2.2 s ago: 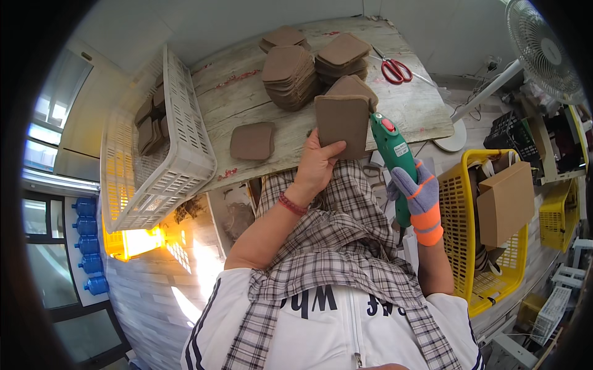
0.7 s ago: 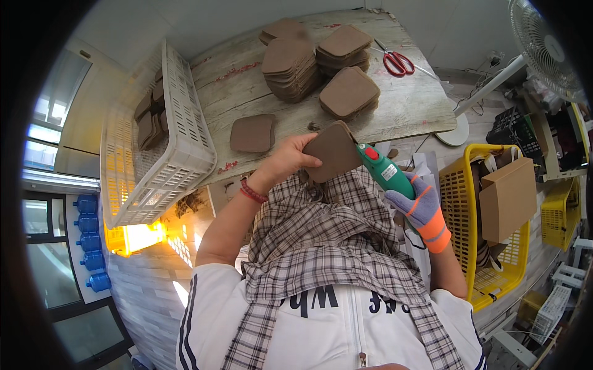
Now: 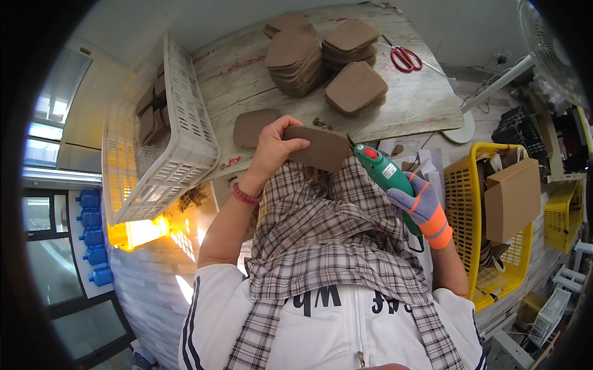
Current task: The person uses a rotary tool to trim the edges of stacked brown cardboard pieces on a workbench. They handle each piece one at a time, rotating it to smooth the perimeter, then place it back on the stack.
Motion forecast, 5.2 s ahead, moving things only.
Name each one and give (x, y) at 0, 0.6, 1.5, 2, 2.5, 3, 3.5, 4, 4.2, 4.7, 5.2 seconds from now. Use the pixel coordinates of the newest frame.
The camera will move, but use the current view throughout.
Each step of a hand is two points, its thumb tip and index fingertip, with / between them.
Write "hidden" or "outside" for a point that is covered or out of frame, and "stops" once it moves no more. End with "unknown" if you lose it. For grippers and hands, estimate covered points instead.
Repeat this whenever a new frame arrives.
green electric trimming tool: (385, 172) (377, 178) (376, 168) (389, 174) (395, 168) (396, 159) (392, 145) (400, 137) (406, 134) (402, 161) (386, 158)
brown rounded cardboard piece: (318, 148) (322, 161) (255, 132) stops
brown rounded cardboard piece: (357, 86) (357, 86) (357, 86) (357, 86) (364, 88) (337, 65) (333, 76) (355, 99) (360, 110) (338, 124) (337, 148)
left hand: (307, 143)/(302, 132) (316, 154)/(317, 141) (246, 123)/(238, 107) (346, 99)/(331, 80) (345, 98)/(335, 83) (329, 75)/(321, 74) (333, 90)/(323, 80) (353, 112)/(346, 97) (357, 123)/(351, 106) (325, 132)/(328, 115) (325, 153)/(332, 139)
right hand: (388, 193)/(390, 181) (380, 198)/(384, 183) (378, 187)/(381, 177) (389, 191)/(393, 185) (393, 185)/(396, 181) (393, 176)/(396, 172) (390, 162)/(392, 160) (396, 155)/(398, 151) (403, 152)/(404, 147) (403, 182)/(406, 173) (386, 180)/(389, 168)

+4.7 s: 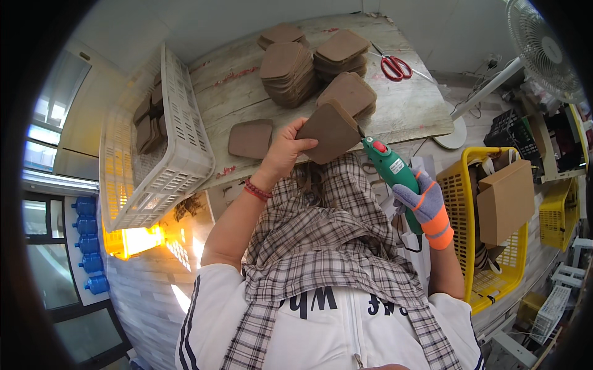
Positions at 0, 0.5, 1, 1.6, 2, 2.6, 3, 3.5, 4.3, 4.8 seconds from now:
green electric trimming tool: (392, 167) (377, 165) (371, 176) (364, 185) (361, 186) (352, 173) (370, 181) (380, 179) (381, 158) (385, 154)
brown rounded cardboard piece: (328, 132) (328, 156) (300, 154) (300, 164) (309, 172) (296, 169) (249, 138) stops
brown rounded cardboard piece: (347, 93) (347, 93) (347, 93) (347, 93) (347, 93) (347, 93) (347, 93) (347, 93) (316, 85) (327, 99)
left hand: (317, 141)/(320, 124) (318, 162)/(324, 148) (295, 143)/(289, 132) (299, 154)/(297, 144) (308, 164)/(309, 142) (292, 158)/(290, 122) (253, 125)/(245, 110) (342, 112)/(329, 91) (314, 94)/(306, 87) (334, 113)/(323, 93)
right hand: (393, 187)/(396, 179) (377, 186)/(380, 175) (374, 194)/(376, 183) (368, 201)/(371, 191) (365, 204)/(368, 192) (354, 191)/(357, 177) (371, 198)/(375, 192) (379, 197)/(383, 189) (378, 176)/(382, 172) (382, 171)/(385, 168)

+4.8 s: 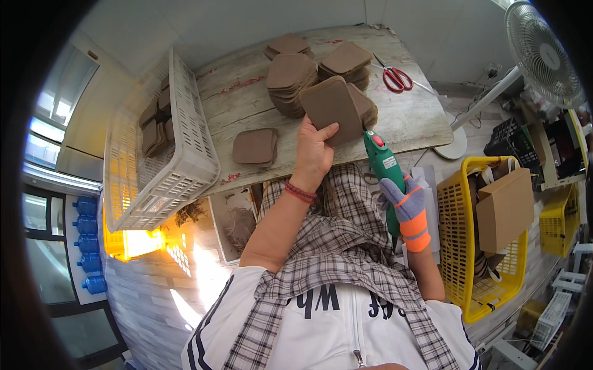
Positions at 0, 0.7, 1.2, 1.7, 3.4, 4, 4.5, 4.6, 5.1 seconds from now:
green electric trimming tool: (385, 164) (396, 162) (389, 187) (378, 186) (365, 196) (353, 194) (345, 185) (357, 186) (377, 188)
brown rounded cardboard piece: (332, 111) (349, 145) (332, 160) (329, 172) (309, 182) (308, 184) (298, 184) (265, 157) (253, 147)
left hand: (337, 124)/(327, 104) (348, 157)/(348, 133) (326, 163)/(336, 145) (327, 174)/(337, 161) (307, 175)/(312, 157) (307, 170)/(306, 164) (297, 167)/(296, 162) (255, 143)/(254, 139) (327, 124)/(315, 108)
right hand: (383, 181)/(385, 177) (394, 180)/(396, 178) (391, 206)/(394, 193) (377, 206)/(384, 193) (368, 211)/(370, 202) (354, 213)/(361, 199) (348, 204)/(352, 193) (358, 204)/(362, 193) (375, 204)/(382, 198)

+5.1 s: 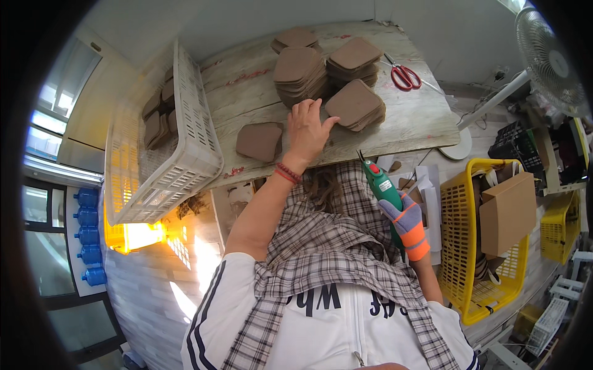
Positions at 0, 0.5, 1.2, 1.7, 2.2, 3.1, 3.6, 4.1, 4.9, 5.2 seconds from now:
green electric trimming tool: (382, 186) (388, 180) (386, 154) (396, 145) (404, 158) (387, 174) (374, 186) (361, 183) (381, 180) (387, 184)
brown rounded cardboard piece: (353, 103) (354, 100) (328, 88) (354, 110) (347, 125) (323, 160) (314, 167) (313, 184) (256, 141) (256, 141)
left hand: (332, 120)/(321, 103) (345, 106)/(329, 99) (330, 102)/(324, 93) (356, 124)/(351, 112) (339, 137)/(337, 122) (311, 157)/(311, 144) (307, 151)/(308, 143) (316, 168)/(318, 160) (269, 116)/(259, 101) (347, 116)/(333, 98)
right hand: (380, 203)/(387, 197) (386, 196)/(390, 193) (381, 174)/(385, 168) (390, 165)/(393, 159) (401, 178)/(404, 173) (387, 195)/(389, 184) (378, 206)/(380, 194) (364, 202)/(368, 190) (380, 197)/(384, 190) (386, 199)/(390, 193)

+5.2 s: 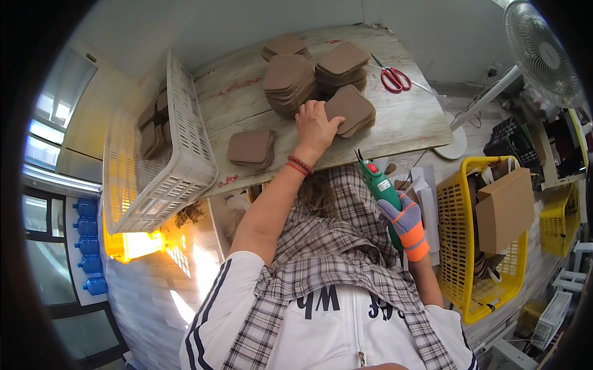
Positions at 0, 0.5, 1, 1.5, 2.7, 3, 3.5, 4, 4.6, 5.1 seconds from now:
green electric trimming tool: (381, 187) (384, 172) (377, 163) (388, 149) (372, 172) (367, 180) (348, 177) (322, 168) (371, 183) (386, 185)
brown rounded cardboard piece: (348, 108) (328, 95) (322, 102) (345, 124) (314, 160) (300, 157) (304, 176) (292, 182) (250, 146) (250, 146)
left hand: (340, 120)/(325, 103) (326, 103)/(318, 99) (325, 111)/(321, 102) (346, 135)/(342, 124) (305, 160)/(302, 149) (295, 148)/(291, 139) (303, 165)/(303, 158) (292, 172)/(294, 162) (246, 125)/(236, 114) (344, 123)/(329, 104)
right hand: (380, 202)/(384, 196) (381, 190)/(384, 184) (372, 182)/(377, 175) (382, 169)/(386, 163) (374, 192)/(375, 182) (369, 199)/(373, 188) (350, 196)/(357, 185) (328, 187)/(335, 177) (372, 200)/(376, 192) (384, 202)/(389, 198)

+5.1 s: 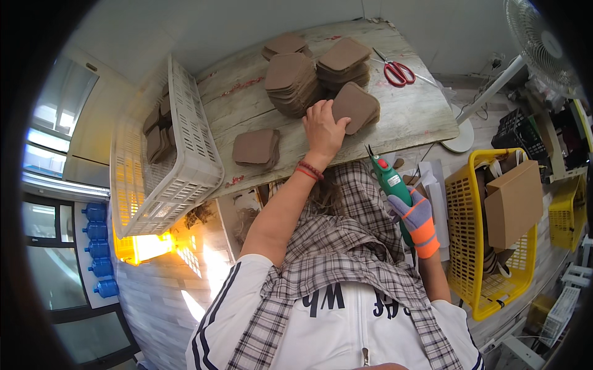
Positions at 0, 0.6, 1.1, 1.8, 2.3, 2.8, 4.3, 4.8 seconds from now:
green electric trimming tool: (391, 181) (390, 165) (374, 151) (382, 138) (387, 162) (369, 177) (342, 188) (350, 174)
brown rounded cardboard piece: (354, 106) (325, 90) (313, 99) (340, 123) (322, 140) (321, 170) (304, 193) (273, 161)
left hand: (347, 120)/(331, 102) (320, 96)/(311, 94) (317, 110)/(306, 100) (344, 136)/(334, 120) (316, 154)/(315, 134) (311, 180)/(318, 159) (299, 185)/(301, 153) (259, 150)/(250, 126)
right hand: (389, 198)/(395, 195) (387, 182)/(392, 180) (370, 171)/(377, 167) (379, 156)/(384, 157) (390, 182)/(392, 173) (371, 197)/(377, 183) (348, 205)/(353, 195) (353, 192)/(358, 183)

